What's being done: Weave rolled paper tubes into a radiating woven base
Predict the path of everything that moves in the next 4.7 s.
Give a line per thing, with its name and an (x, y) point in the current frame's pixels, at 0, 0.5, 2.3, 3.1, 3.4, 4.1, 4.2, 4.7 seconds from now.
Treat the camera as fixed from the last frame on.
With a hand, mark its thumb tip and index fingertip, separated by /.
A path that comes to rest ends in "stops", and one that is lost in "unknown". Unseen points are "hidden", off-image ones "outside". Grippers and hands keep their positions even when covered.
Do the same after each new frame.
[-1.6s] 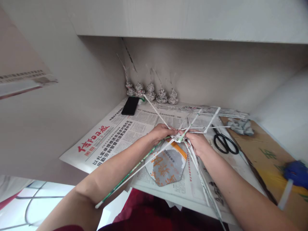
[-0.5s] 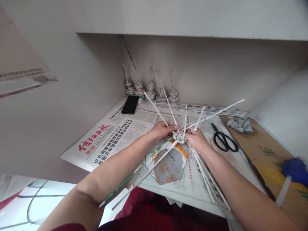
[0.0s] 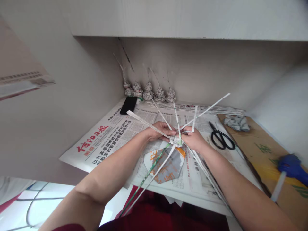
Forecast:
woven paper-tube base with radiating spokes: (177, 141) (175, 139) (174, 133) stops
left hand: (179, 134)/(177, 132) (179, 133)/(172, 131) (177, 128)/(170, 126) stops
right hand: (176, 135)/(176, 133) (179, 132)/(176, 132) (176, 127)/(177, 128) (203, 114)/(198, 117) unknown

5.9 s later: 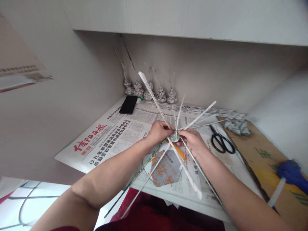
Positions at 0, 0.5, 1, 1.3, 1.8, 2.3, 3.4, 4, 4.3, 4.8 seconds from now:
woven paper-tube base with radiating spokes: (175, 137) (175, 137) (174, 136) (173, 137) (173, 135) (172, 135) (171, 135) (161, 119) (162, 123) (164, 120)
grey and orange hexagonal card: (166, 164) (166, 164) (166, 164) (166, 164) (166, 164) (166, 164) (166, 164) (166, 164) (154, 179) (155, 180)
left hand: (174, 132)/(175, 130) (177, 132)/(174, 130) (177, 132)/(174, 126) (179, 132)/(175, 129) (177, 127)/(172, 127) (176, 128)/(171, 128) (175, 130)/(172, 124) (163, 116)/(160, 114) stops
right hand: (176, 131)/(178, 133) (175, 131)/(177, 131) (175, 131)/(178, 128) (175, 130)/(178, 129) (176, 129)/(179, 129) (175, 129)/(175, 130) (176, 128)/(176, 131) (172, 132)/(171, 133) (170, 135)/(160, 137) (175, 133)/(161, 144)

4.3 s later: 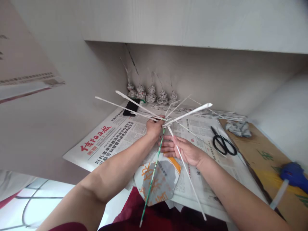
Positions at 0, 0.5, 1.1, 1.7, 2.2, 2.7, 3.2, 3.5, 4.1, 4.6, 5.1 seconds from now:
woven paper-tube base with radiating spokes: (165, 125) (166, 122) (167, 122) (174, 129) (176, 133) (176, 136) (175, 135) (176, 135) stops
grey and orange hexagonal card: (157, 179) (158, 179) (156, 178) (188, 130) stops
left hand: (165, 120)/(164, 117) (165, 119)/(163, 116) (165, 117)/(164, 115) (172, 125)/(172, 121) (180, 130)/(177, 125) (180, 130)/(176, 128) (179, 129)/(176, 127) (181, 130)/(178, 127) (179, 129)/(175, 127) (182, 132)/(178, 128) (181, 131)/(177, 129)
right hand: (172, 136)/(163, 138) (177, 134)/(164, 145) (169, 212)/(146, 160) (177, 131)/(175, 127) (181, 126)/(180, 132) (180, 129)/(182, 128) (182, 129)/(181, 130) (183, 129)/(182, 130) (181, 128)/(183, 129) (187, 127)/(185, 130) (184, 129)/(183, 130)

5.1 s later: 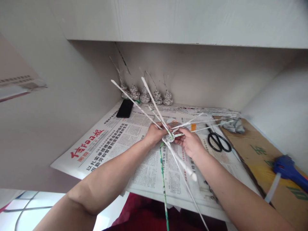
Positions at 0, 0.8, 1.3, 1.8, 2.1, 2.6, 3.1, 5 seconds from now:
woven paper-tube base with radiating spokes: (170, 137) (171, 137) (171, 137) (171, 136) (172, 137) (170, 137) (170, 137) (177, 133)

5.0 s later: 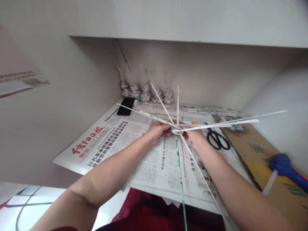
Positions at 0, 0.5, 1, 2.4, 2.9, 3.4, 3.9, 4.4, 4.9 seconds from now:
woven paper-tube base with radiating spokes: (177, 131) (180, 134) (176, 137) (172, 134) (172, 135) (170, 135) (170, 132) (169, 134) (172, 135)
left hand: (173, 125)/(173, 124) (174, 124)/(174, 127) (176, 134)/(174, 130) (173, 129)/(171, 125) (174, 130)/(171, 129) (173, 130)/(171, 129) (172, 128)/(169, 127) (173, 128)/(169, 127) (175, 129)/(171, 128)

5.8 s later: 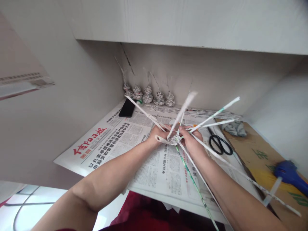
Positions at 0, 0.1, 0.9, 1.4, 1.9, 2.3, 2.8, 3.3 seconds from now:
woven paper-tube base with radiating spokes: (175, 139) (176, 139) (172, 135) (170, 132) (170, 133) (172, 134) (173, 136) (176, 138)
left hand: (177, 134)/(175, 131) (178, 134)/(176, 132) (175, 128)/(173, 128) (173, 125)/(170, 125) (172, 126)/(169, 124) (174, 128)/(172, 126) (176, 129)/(173, 129) (176, 132)/(174, 131)

